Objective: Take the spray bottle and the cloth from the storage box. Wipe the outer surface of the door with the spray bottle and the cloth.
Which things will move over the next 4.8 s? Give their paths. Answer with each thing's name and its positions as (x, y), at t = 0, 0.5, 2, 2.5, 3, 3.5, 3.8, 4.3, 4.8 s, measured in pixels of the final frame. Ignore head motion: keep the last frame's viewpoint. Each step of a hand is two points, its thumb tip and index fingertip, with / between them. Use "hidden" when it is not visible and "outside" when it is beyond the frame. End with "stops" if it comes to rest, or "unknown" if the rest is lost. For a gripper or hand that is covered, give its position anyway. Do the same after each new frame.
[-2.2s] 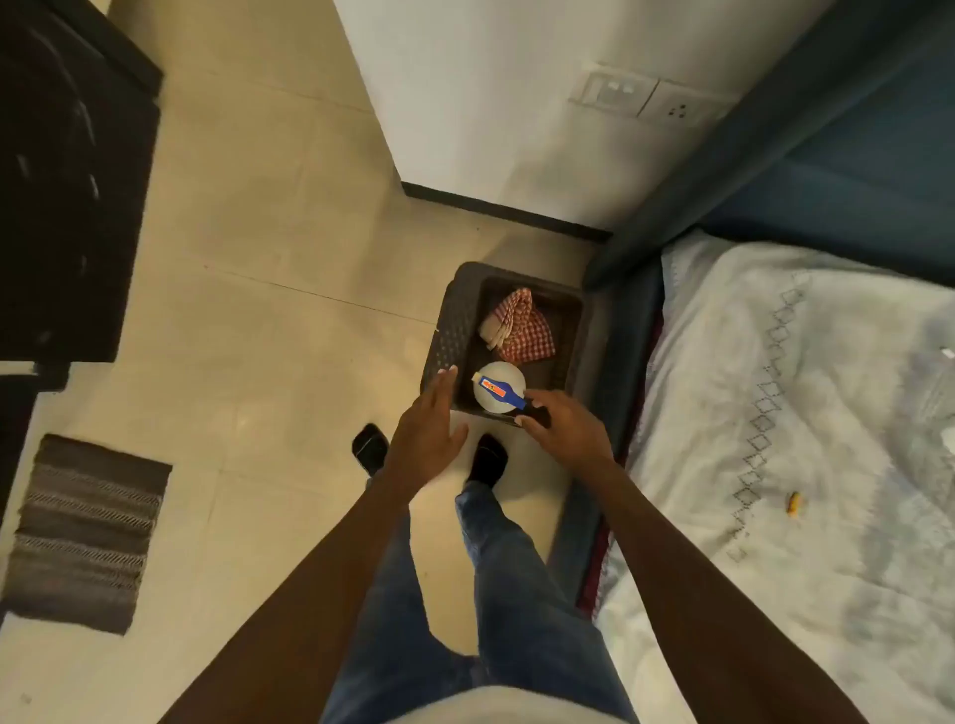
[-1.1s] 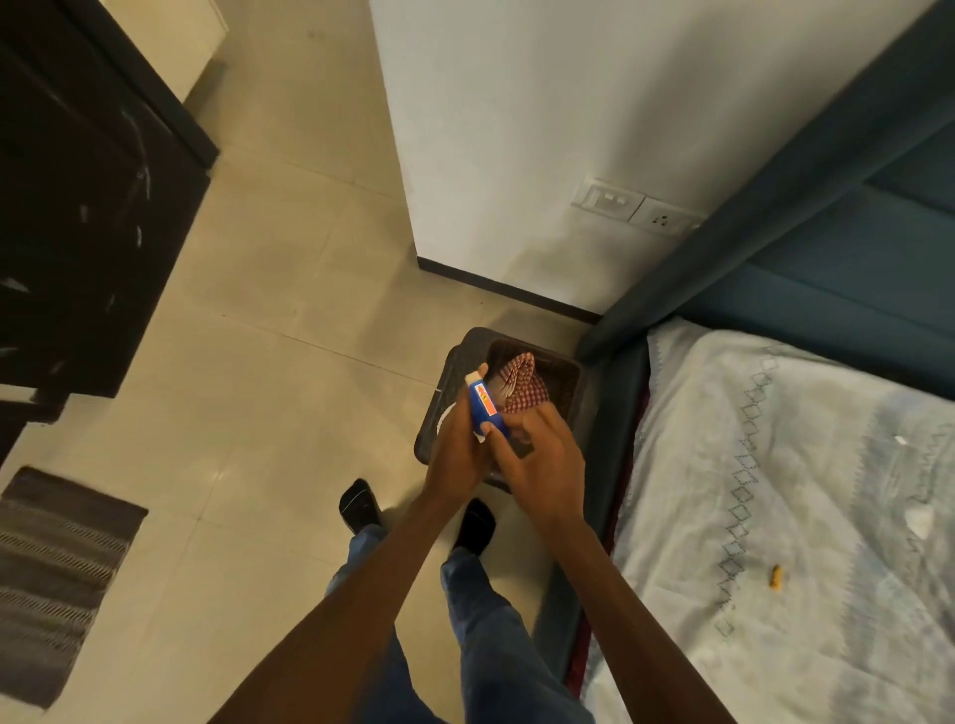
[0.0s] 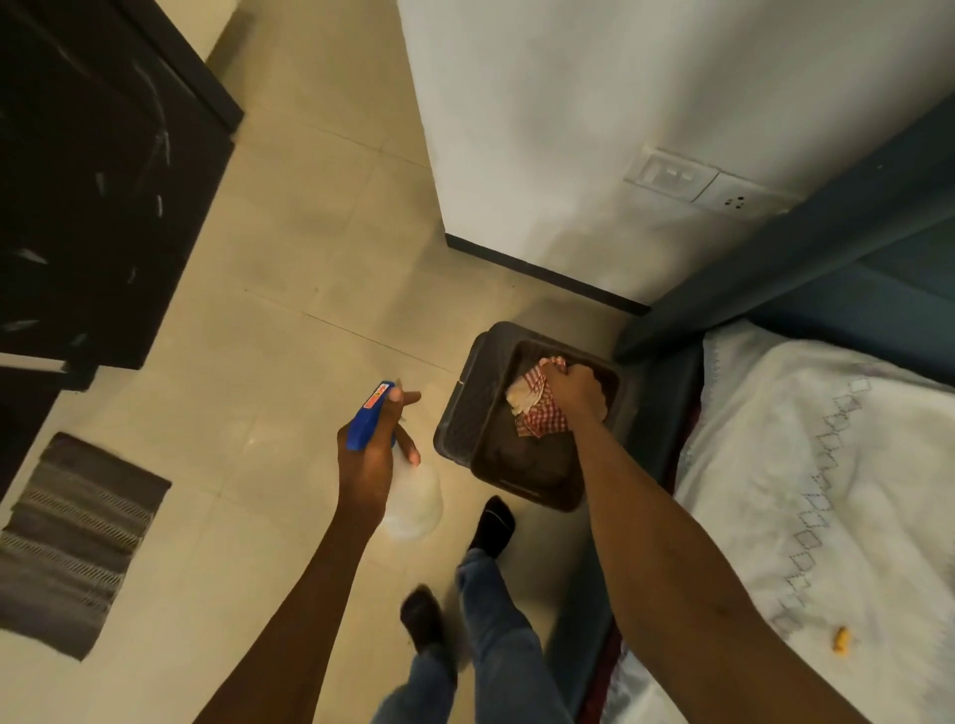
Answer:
white spray bottle with blue trigger head: (401, 478) (413, 477) outside outside outside hidden hidden hidden hidden
red and white checkered cloth: (540, 399) (534, 391) outside outside outside outside hidden hidden hidden
left hand: (389, 395)/(414, 398) (416, 379)/(432, 384) outside outside outside unknown
right hand: (549, 361)/(556, 378) (564, 385)/(549, 391) outside outside outside unknown

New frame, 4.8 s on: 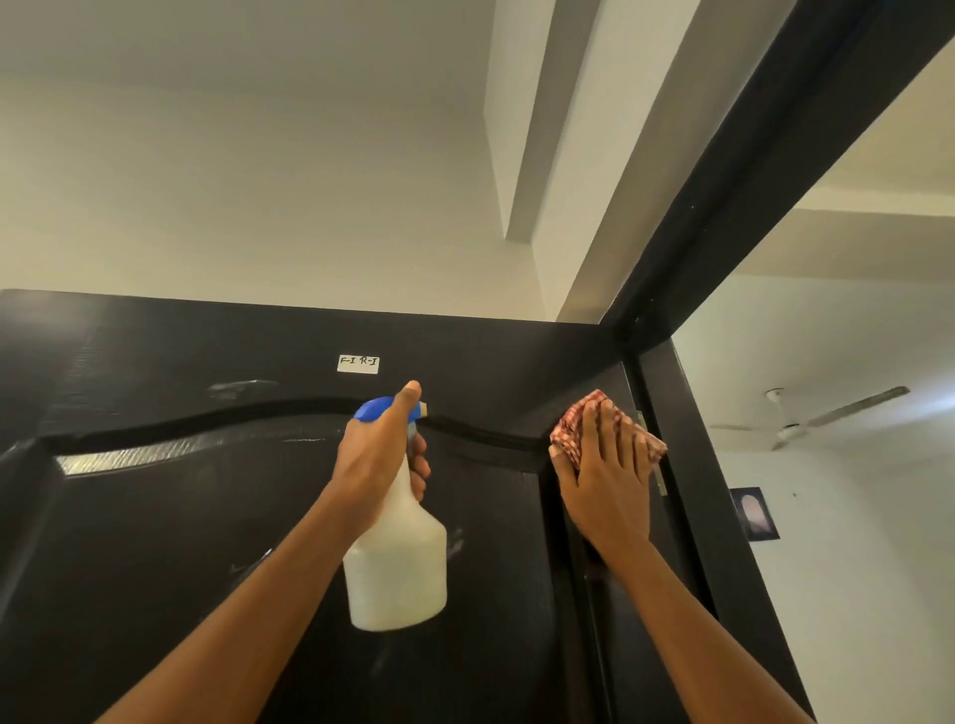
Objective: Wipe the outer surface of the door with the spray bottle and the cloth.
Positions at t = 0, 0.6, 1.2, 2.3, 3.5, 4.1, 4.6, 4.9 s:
white spray bottle with blue trigger head: (395, 534) (423, 453) (327, 486) (392, 509) (181, 511) outside outside (29, 483)
red and white checkered cloth: (606, 434) (605, 437) (487, 374) (584, 338) (488, 419) (187, 406) (317, 362) (398, 333)
left hand: (414, 384)/(421, 444) (449, 313)/(454, 376) (379, 333)/(376, 391) (438, 350)/(432, 393) (210, 331)/(223, 396) (58, 324)/(86, 377) (53, 311)/(96, 370) (82, 301)/(122, 357)
right hand: (555, 450)/(592, 411) (560, 452)/(586, 412) (423, 397)/(440, 351) (537, 346)/(565, 306) (431, 428)/(462, 383) (132, 452)/(137, 388) (255, 370)/(293, 323) (348, 326)/(396, 302)

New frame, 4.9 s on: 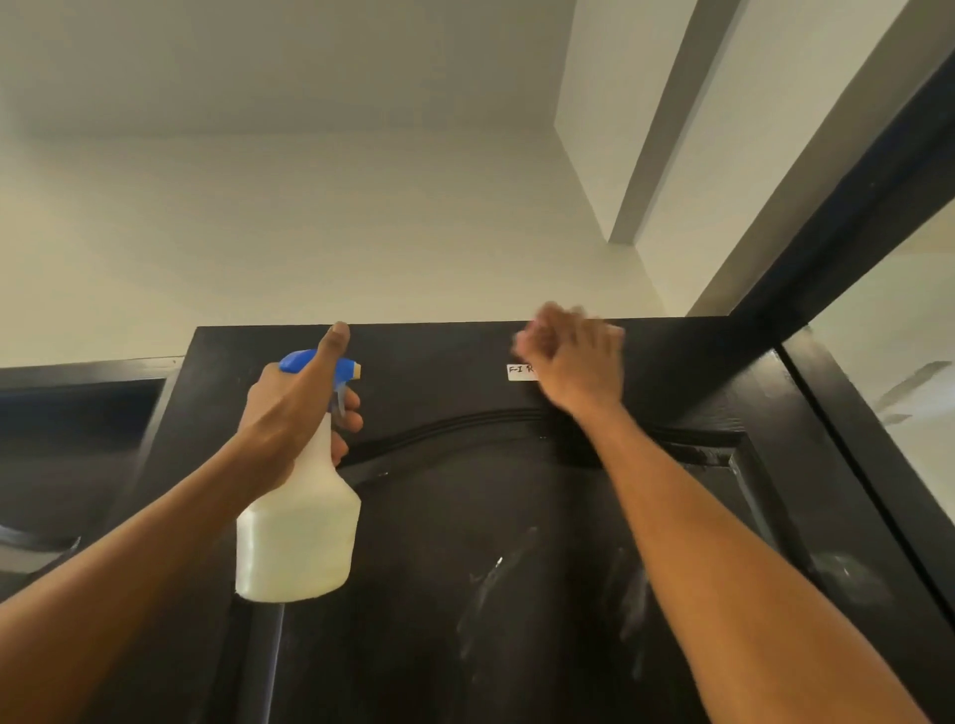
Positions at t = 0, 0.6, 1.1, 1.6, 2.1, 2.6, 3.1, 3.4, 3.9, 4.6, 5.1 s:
white spray bottle with blue trigger head: (303, 502) (264, 520) (67, 582) outside outside outside outside outside outside outside outside
red and white checkered cloth: (564, 339) (450, 400) (478, 451) (495, 450) (289, 502) (236, 427) (149, 489) (384, 348) (240, 331) (136, 707) outside
left hand: (339, 325)/(351, 379) (309, 340)/(317, 390) (157, 361)/(185, 418) (75, 394)/(116, 450) (40, 428)/(85, 502) outside/(5, 476) outside/(14, 449) outside/(6, 438) (1, 380)/(36, 430) outside outside
right hand: (523, 334)/(551, 310) (432, 447)/(422, 393) (425, 444)/(458, 410) (445, 441)/(489, 406) (228, 537)/(268, 471) (179, 456)/(214, 397) (113, 551)/(105, 479) (338, 336)/(387, 315) (187, 336)/(219, 303) outside/(107, 676) outside

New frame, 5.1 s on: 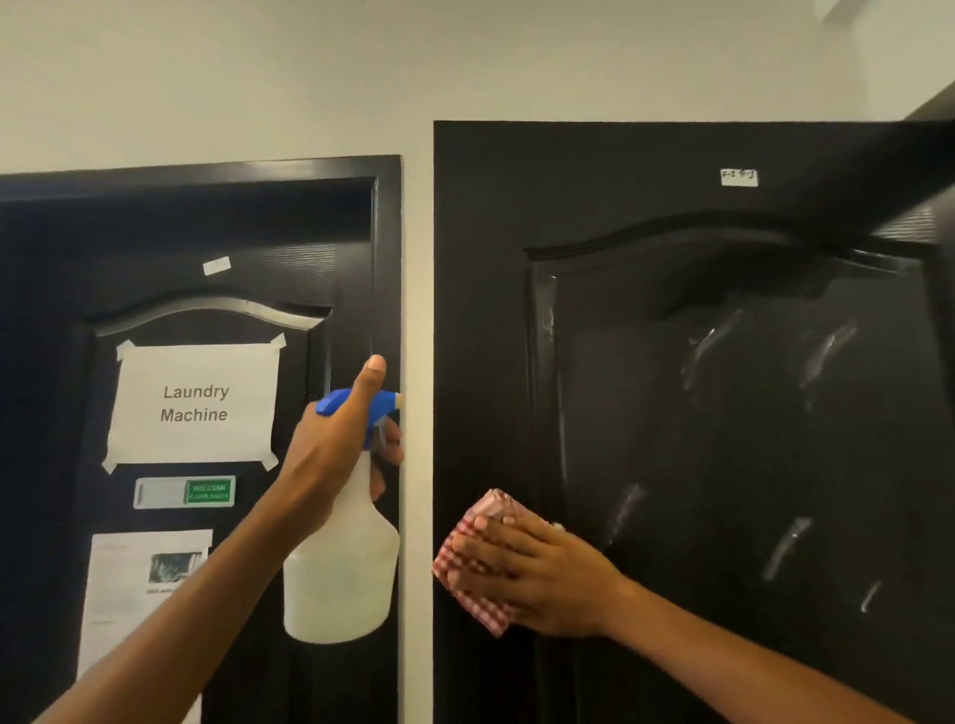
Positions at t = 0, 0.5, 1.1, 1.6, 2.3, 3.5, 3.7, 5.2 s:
white spray bottle with blue trigger head: (345, 542) (424, 456) (450, 437) (421, 417) (418, 439) (572, 503) (560, 569) (723, 508)
red and white checkered cloth: (492, 561) (558, 279) (576, 292) (604, 273) (609, 298) (753, 379) (704, 355) (834, 358)
left hand: (377, 364)/(392, 415) (448, 292)/(462, 341) (486, 277)/(490, 324) (448, 267)/(460, 307) (444, 284)/(463, 322) (590, 358)/(590, 416) (566, 413)/(569, 468) (745, 349)/(717, 399)
right hand: (500, 610)/(458, 567) (519, 303)/(538, 257) (552, 330)/(544, 284) (558, 284)/(580, 246) (578, 328)/(580, 281) (714, 409)/(731, 359) (665, 385)/(681, 333) (809, 390)/(799, 338)

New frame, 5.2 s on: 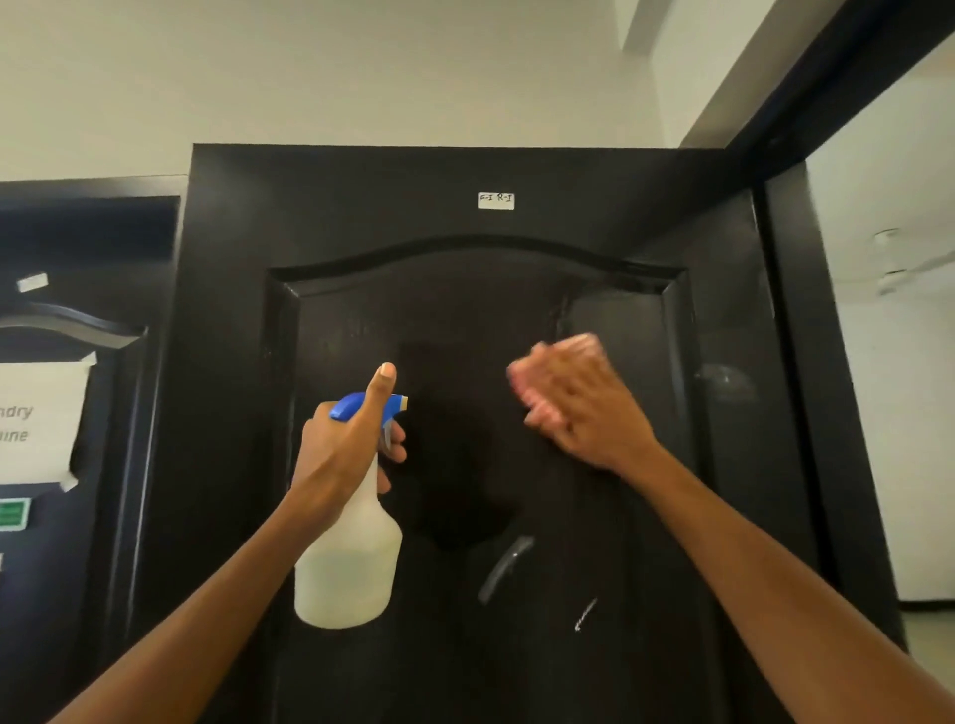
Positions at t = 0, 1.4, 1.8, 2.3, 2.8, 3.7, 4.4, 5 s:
white spray bottle with blue trigger head: (351, 533) (533, 463) (562, 462) (572, 448) (605, 533) (534, 637) (500, 655) (441, 627)
red and white checkered cloth: (557, 378) (764, 342) (778, 360) (755, 250) (804, 544) (807, 705) (713, 621) (584, 392)
left hand: (384, 374)/(396, 422) (569, 314)/(575, 367) (597, 315)/(602, 367) (604, 304)/(612, 355) (627, 383)/(640, 440) (560, 467)/(574, 522) (530, 485)/(544, 539) (468, 458)/(485, 514)
right hand: (533, 409)/(528, 359) (727, 333)/(783, 318) (747, 353)/(797, 343) (720, 247)/(764, 227) (766, 547)/(821, 519) (777, 649)/(827, 679) (671, 626)/(715, 598) (535, 403)/(572, 362)

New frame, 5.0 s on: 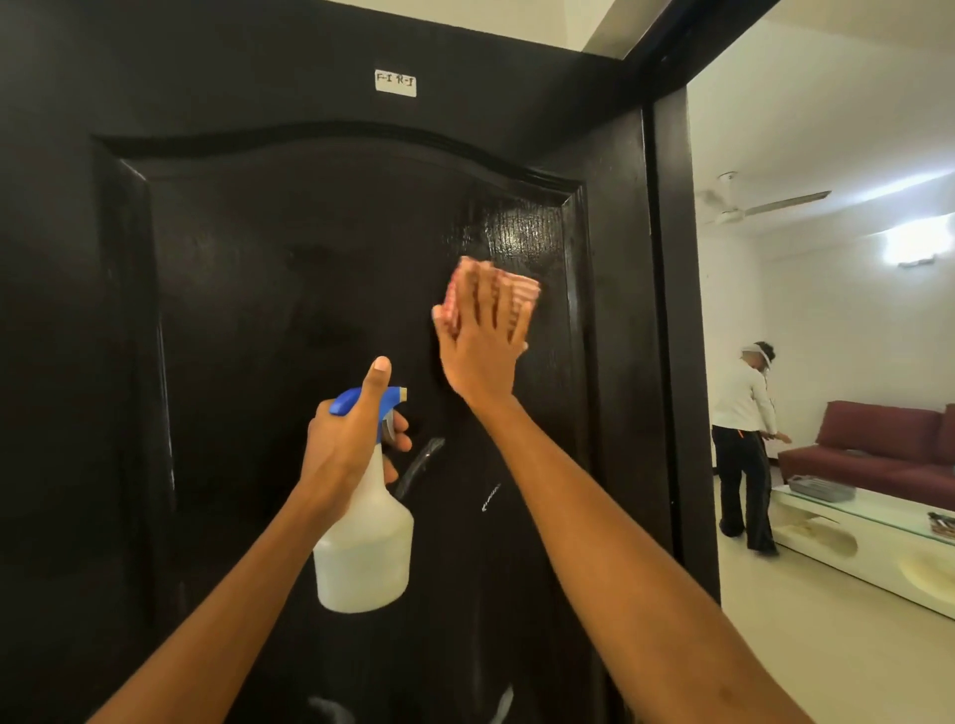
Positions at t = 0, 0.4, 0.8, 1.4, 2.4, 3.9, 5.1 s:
white spray bottle with blue trigger head: (364, 521) (310, 543) (264, 581) (202, 648) (115, 699) outside outside
red and white checkered cloth: (491, 300) (574, 428) (373, 474) (393, 550) (569, 475) (211, 427) outside
left hand: (383, 363)/(401, 418) (336, 378)/(358, 428) (276, 399)/(293, 449) (228, 454)/(266, 509) (149, 475)/(200, 528) outside outside
right hand: (445, 311)/(480, 271) (538, 412)/(586, 406) (347, 516)/(340, 459) (378, 598)/(362, 542) (545, 442)/(592, 460) (169, 478)/(174, 394) outside

